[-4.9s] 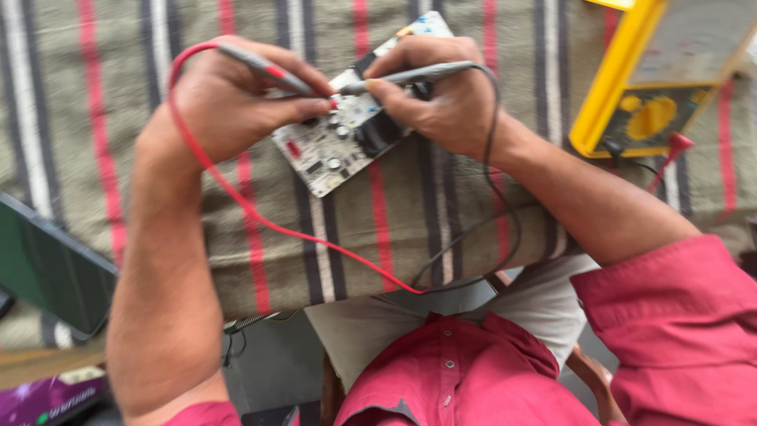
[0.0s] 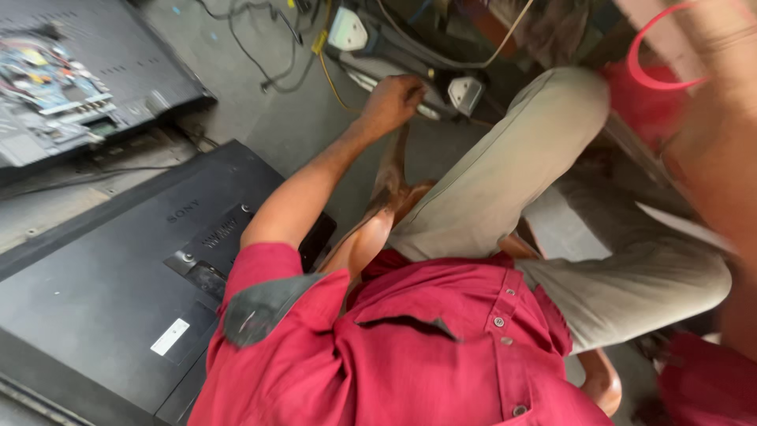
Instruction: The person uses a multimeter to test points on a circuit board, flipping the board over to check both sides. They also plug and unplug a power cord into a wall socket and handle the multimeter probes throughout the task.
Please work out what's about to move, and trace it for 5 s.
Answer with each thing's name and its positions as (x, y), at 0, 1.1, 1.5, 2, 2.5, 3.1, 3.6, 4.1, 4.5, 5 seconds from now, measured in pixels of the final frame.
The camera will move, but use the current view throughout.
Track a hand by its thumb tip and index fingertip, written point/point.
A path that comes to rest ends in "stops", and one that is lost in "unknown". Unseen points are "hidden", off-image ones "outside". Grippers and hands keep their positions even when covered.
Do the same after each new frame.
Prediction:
yellow power cord with plug: (331, 85) (331, 85) (331, 85) (329, 100) (330, 107) (306, 68) (263, 62) (256, 50) (371, 19) outside
left hand: (432, 88)/(434, 80) (396, 130)/(392, 109) (400, 120)/(392, 101) (380, 125)/(374, 114) (372, 126)/(369, 128) (391, 120)/(395, 113) (249, 63)/(243, 46) (193, 50)/(211, 57) outside outside
right hand: (682, 97)/(677, 62) (400, 148)/(392, 135) (400, 143)/(399, 140) (406, 144)/(401, 137) (400, 144)/(395, 135) (384, 127)/(381, 107) (357, 88)/(363, 85) (398, 48)/(406, 34) (364, 18)/outside outside

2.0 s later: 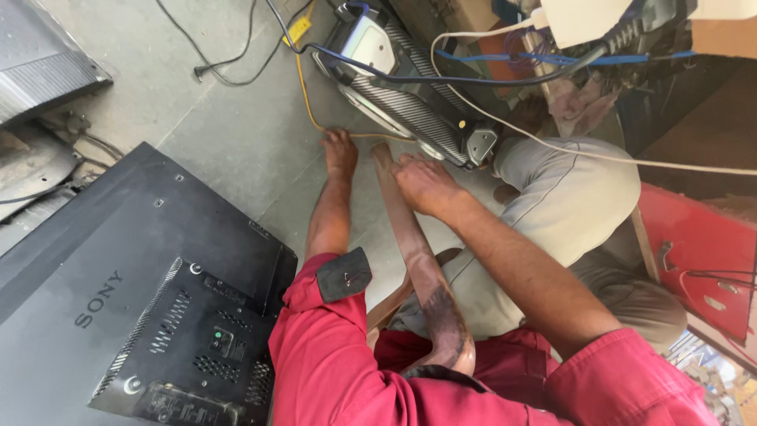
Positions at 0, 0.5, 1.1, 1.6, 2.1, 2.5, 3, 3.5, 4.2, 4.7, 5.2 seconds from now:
yellow power cord with plug: (310, 114) (311, 123) (338, 110) (435, 222) (439, 213) (685, 243) (714, 73) (733, 27) outside outside outside
left hand: (350, 135)/(342, 119) (343, 137)/(337, 137) (401, 161)/(408, 154) (281, 116)/(272, 87) (202, 105)/(222, 108) (571, 114)/(578, 67) (608, 16)/outside outside outside outside outside
right hand: (408, 185)/(399, 173) (404, 186)/(395, 172) (392, 169)/(384, 139) (450, 183)/(450, 173) (582, 194)/(581, 169) (594, 178)/(648, 130) (631, 36)/outside (623, 39)/outside outside outside outside

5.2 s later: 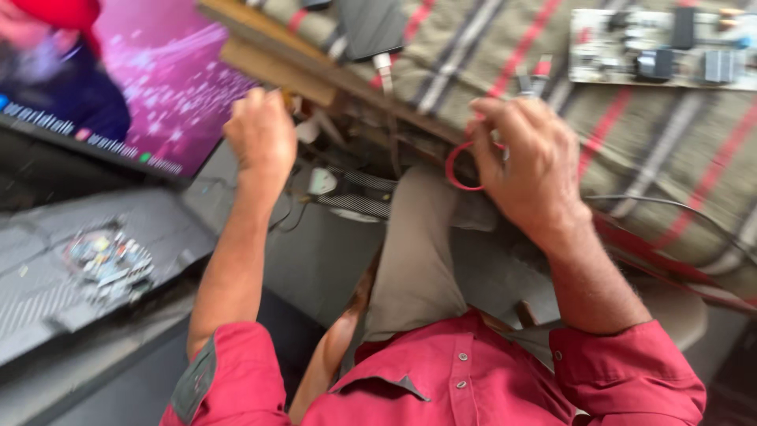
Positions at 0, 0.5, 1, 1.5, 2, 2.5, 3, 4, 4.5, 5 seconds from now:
white circuit board: (662, 50) (662, 50) (662, 50) (662, 50) (653, 63) (642, 62) (657, 51) (681, 55) (693, 46) (673, 40)
multimeter probe with red lead: (538, 85) (538, 85) (541, 124) (574, 96) (603, 32) outside outside outside outside outside
multimeter probe with black lead: (522, 85) (575, 102) outside (687, 120) outside outside outside outside outside outside
yellow power cord with plug: (291, 106) (272, 151) stops
left hand: (281, 108)/(278, 104) (490, 113)/(531, 92) (524, 107)/(548, 99) (581, 78)/(582, 57) outside outside outside outside outside outside
right hand: (470, 125)/(474, 113) (559, 130)/(560, 105) (755, 100)/outside (658, 112)/(667, 86) (686, 101)/outside (663, 113)/outside (677, 98)/outside outside outside (736, 49)/outside

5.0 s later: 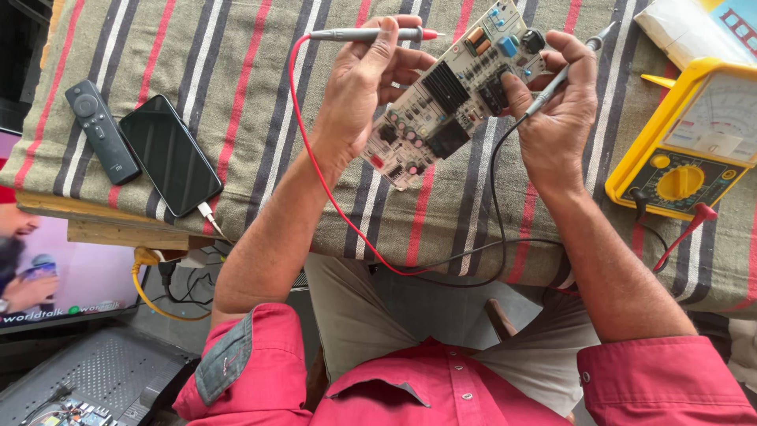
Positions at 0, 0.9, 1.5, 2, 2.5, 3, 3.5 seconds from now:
white circuit board: (450, 97) (440, 96) (428, 96) (427, 103) (431, 120) (399, 113) (401, 127)
multimeter probe with red lead: (373, 34) (369, 27) (355, 20) (377, 23) (385, 32) (451, 115) (338, 132)
multimeter probe with black lead: (568, 71) (548, 93) (538, 100) (532, 100) (533, 98) (490, 112) (432, 131)
left hand: (389, 28)/(420, 27) (385, 26)/(412, 23) (386, 19)/(411, 14) (398, 24)/(414, 31) (407, 34)/(418, 36) (456, 126)/(440, 102) (356, 127)/(338, 109)
right hand: (506, 85)/(548, 42) (523, 76)/(530, 52) (511, 84)/(512, 61) (505, 91)/(506, 75) (505, 83)/(512, 94) (467, 134)/(483, 100) (410, 128)/(405, 108)

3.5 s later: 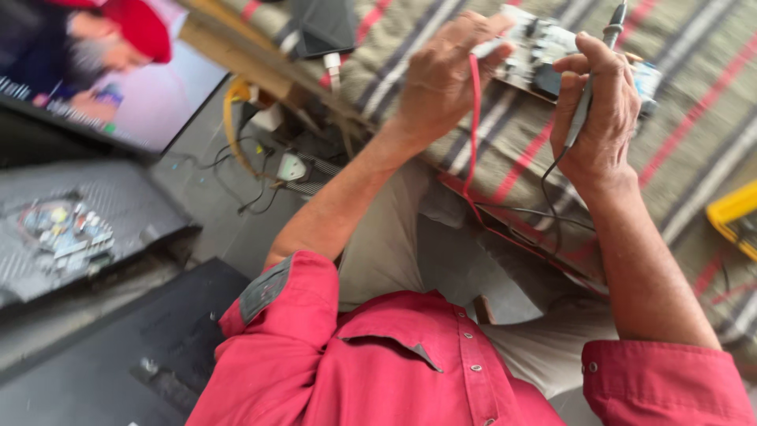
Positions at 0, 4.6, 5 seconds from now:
grey-black cable: hidden (257, 90) (253, 120)
left hand: (508, 51)/(505, 24) (290, 113)/(292, 107) (253, 100)/(251, 93)

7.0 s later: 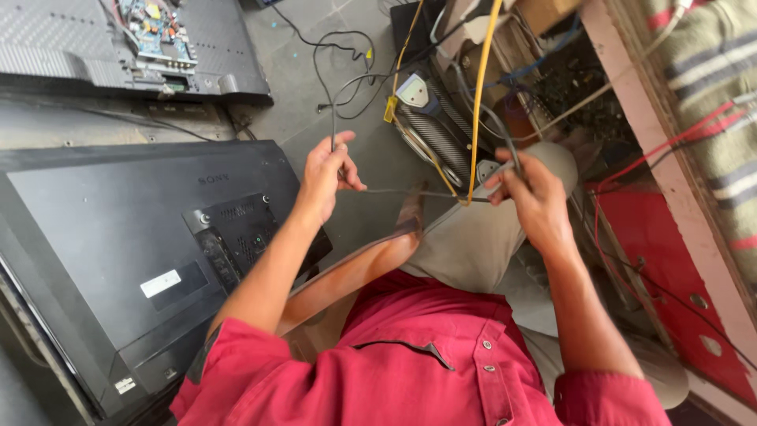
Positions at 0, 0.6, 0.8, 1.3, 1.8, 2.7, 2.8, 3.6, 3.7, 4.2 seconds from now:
grey-black cable: (408, 192) (478, 177) (458, 200) (458, 198) (439, 129) (380, 121) (377, 121) (396, 110) stops
dark power adapter box: hidden hidden hidden outside outside (426, 62) (428, 60) (441, 49) (442, 49) (451, 47)
left hand: (343, 145)/(356, 141) (379, 138)/(370, 143) (400, 66)/(397, 63) outside outside (436, 91)/(440, 87) (440, 80)/(443, 85) (439, 15)/(449, 34) (440, 15)/(448, 34) (440, 11)/(436, 30)
right hand: (512, 175)/(504, 160) (492, 222)/(483, 202) (468, 241)/(455, 225) (442, 240)/(434, 237) (464, 152)/(470, 142) (441, 48)/(443, 58) (441, 50)/(445, 57) (461, 31)/(472, 23) (460, 33)/(469, 28) (473, 31)/(482, 21)

